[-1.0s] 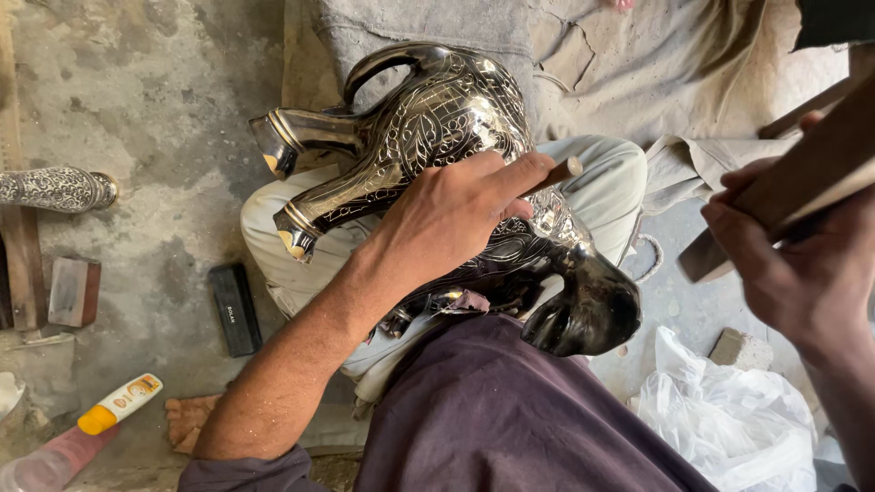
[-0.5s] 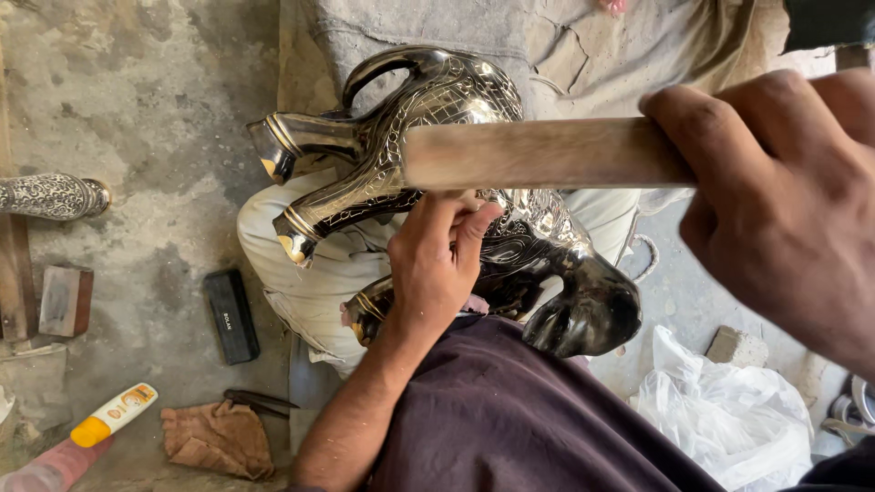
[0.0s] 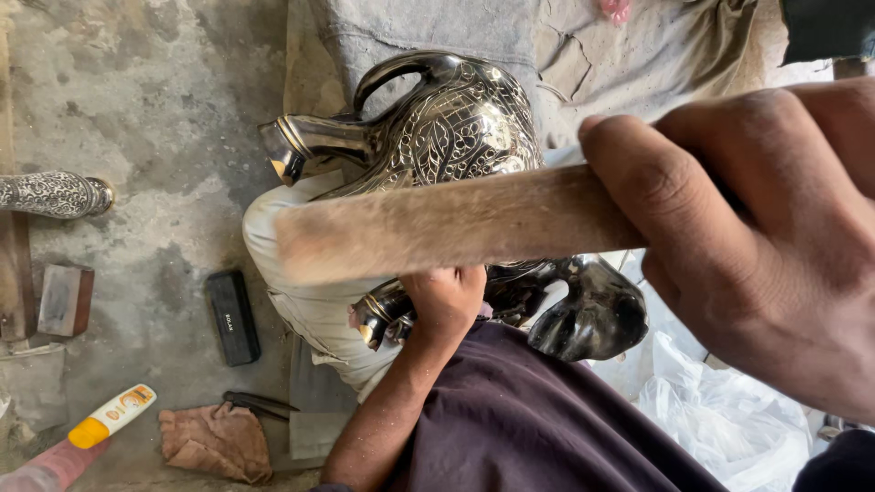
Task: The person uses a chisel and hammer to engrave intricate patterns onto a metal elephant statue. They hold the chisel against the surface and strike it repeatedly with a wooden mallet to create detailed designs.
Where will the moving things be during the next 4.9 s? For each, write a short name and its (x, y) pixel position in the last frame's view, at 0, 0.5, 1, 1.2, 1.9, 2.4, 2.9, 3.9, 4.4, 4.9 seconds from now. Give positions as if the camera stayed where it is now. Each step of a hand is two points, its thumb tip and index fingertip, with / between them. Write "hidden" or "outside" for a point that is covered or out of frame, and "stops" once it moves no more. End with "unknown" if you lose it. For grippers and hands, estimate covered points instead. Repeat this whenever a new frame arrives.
wooden stick mallet: (588, 209) (600, 222) (538, 170) (576, 164) (695, 153) (735, 222) (779, 219) (687, 171) (686, 218) (705, 210)
small metal chisel: hidden hidden hidden hidden (530, 174) (561, 172) (582, 196) (459, 207) (540, 191) (514, 170)
left hand: (477, 245)/(465, 238) (483, 226)/(455, 223) (474, 222)/(437, 215) (477, 222)/(446, 223) (547, 201)/(540, 164) (555, 199)/(581, 154) (542, 203)/(590, 184) (496, 206)/(467, 200) (548, 210)/(544, 185) (542, 197)/(516, 162)
right hand: (622, 199)/(584, 123) (627, 211)/(581, 159) (547, 159)/(548, 75) (550, 137)/(563, 108) (723, 178)/(727, 115) (685, 250)/(721, 235) (701, 242)/(736, 219) (603, 180)/(631, 135) (679, 220)/(683, 197) (673, 237)/(708, 216)

